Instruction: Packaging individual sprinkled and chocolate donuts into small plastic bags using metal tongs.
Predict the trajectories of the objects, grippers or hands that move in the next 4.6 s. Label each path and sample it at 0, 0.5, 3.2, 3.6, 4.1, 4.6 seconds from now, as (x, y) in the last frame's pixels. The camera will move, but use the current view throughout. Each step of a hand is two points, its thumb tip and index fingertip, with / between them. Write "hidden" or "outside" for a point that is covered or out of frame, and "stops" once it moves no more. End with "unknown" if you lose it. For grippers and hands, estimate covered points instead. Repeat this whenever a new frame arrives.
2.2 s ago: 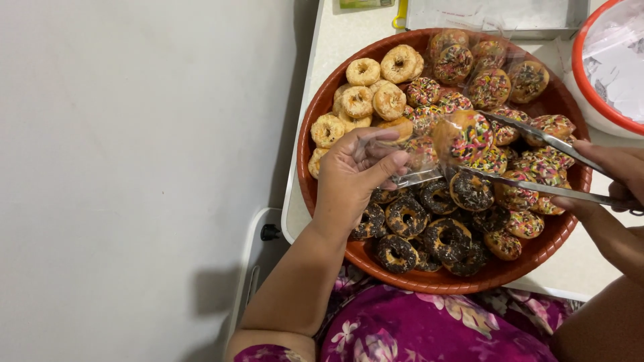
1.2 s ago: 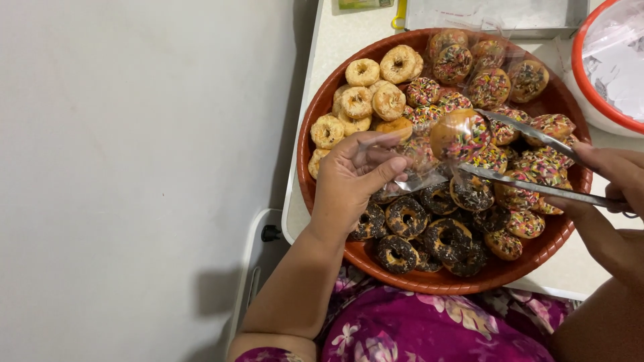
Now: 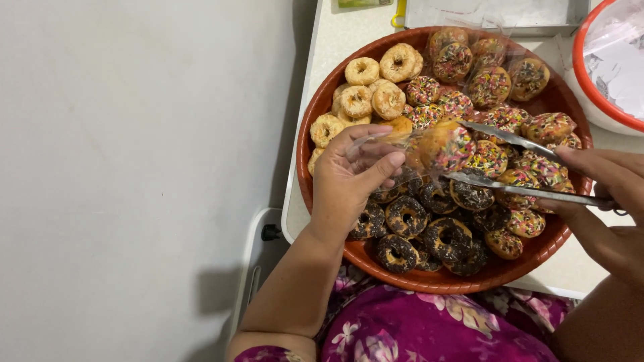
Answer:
metal tongs: (535, 171) (535, 166) (569, 157) (553, 168) (551, 175) (548, 177)
small clear plastic bag: (413, 154) (422, 153) (422, 155) (420, 158) (425, 163) (427, 165)
rainbow sprinkled donut: (447, 147) (448, 140) hidden hidden (470, 132) (470, 132)
rainbow sprinkled donut: (548, 127) (548, 127) (498, 133) (476, 148) (470, 159) (462, 160)
left hand: (401, 160)/(390, 133) (403, 159)/(401, 135) (408, 150)/(404, 148) (408, 149)/(403, 151) (412, 155)/(408, 155) (416, 160)/(409, 156)
right hand: (548, 202)/(566, 150) (547, 201)/(567, 150) (591, 194)/(611, 143) (568, 201)/(585, 147) (564, 208)/(583, 154) (562, 209)/(580, 157)

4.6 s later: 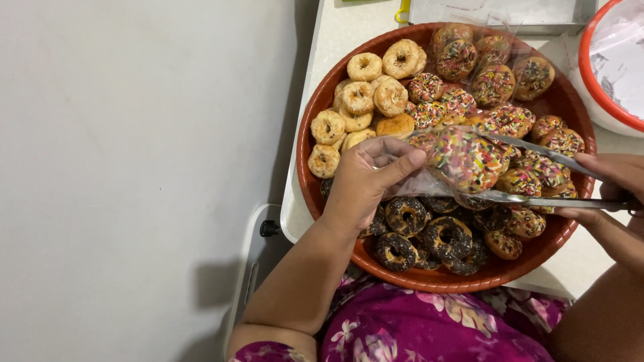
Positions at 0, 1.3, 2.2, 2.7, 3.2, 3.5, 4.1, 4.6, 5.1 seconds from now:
metal tongs: (553, 179) (549, 186) (540, 187) (537, 190) (541, 186) (540, 190) (555, 188) (544, 185) (567, 173)
small clear plastic bag: (433, 164) (429, 169) (430, 170) (429, 175) (429, 168) (431, 175) (403, 140) (409, 144) (433, 144)
rainbow sprinkled donut: (467, 160) (463, 175) (456, 174) (451, 178) (448, 169) (447, 177) (419, 136) (425, 139) (441, 133)
left hand: (422, 159)/(415, 155) (416, 154)/(408, 158) (420, 168)/(416, 152) (430, 182)/(426, 151) (423, 176)/(418, 147) (428, 183)/(432, 155) (405, 153)/(401, 127) (414, 158)/(406, 129) (386, 168)/(421, 133)
right hand: (567, 211)/(587, 159) (567, 216)/(580, 166) (558, 218)/(574, 165) (559, 223)/(567, 167) (578, 219)/(584, 163) (575, 220)/(579, 165) (581, 220)/(593, 178) (566, 213)/(573, 179) (598, 201)/(614, 173)

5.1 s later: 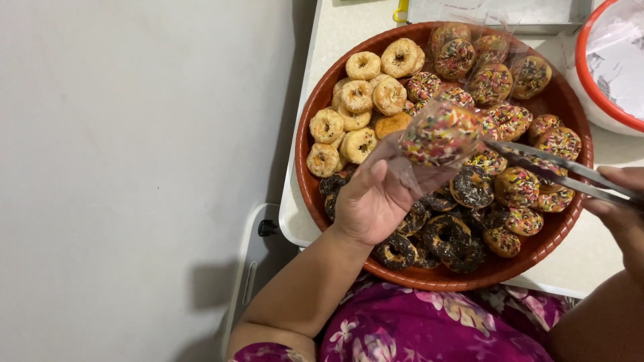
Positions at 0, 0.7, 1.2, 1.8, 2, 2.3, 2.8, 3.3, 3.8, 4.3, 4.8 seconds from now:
metal tongs: (563, 172) (564, 170) (556, 173) (550, 181) (550, 183) (548, 185) (545, 183) (524, 184) (505, 191) (505, 202) (560, 165)
small clear plastic bag: (433, 144) (444, 161) (441, 180) (438, 189) (434, 185) (437, 178) (420, 164) (416, 176) (428, 171) (458, 188) (437, 125)
rainbow sprinkled donut: (441, 133) (444, 151) (441, 169) (437, 186) (432, 186) (428, 180) (410, 169) (413, 185) (423, 178) (445, 196) hidden
left hand: (386, 167)/(420, 132) (426, 178)/(432, 132) (432, 177)/(438, 140) (422, 163)/(432, 159) (425, 162)/(431, 156) (420, 158)/(428, 149) (399, 147)/(404, 125) (403, 146)/(407, 123) (422, 164)/(425, 139) (445, 185)/(454, 160) (419, 122)/(429, 108)
right hand: (594, 199)/(610, 172) (595, 197)/(612, 169) (587, 202)/(600, 173) (579, 207)/(588, 178) (578, 208)/(588, 180) (575, 207)/(584, 182) (562, 221)/(573, 164) (540, 209)/(539, 166) (526, 223)/(519, 173) (512, 233)/(510, 173) (564, 202)/(587, 145)

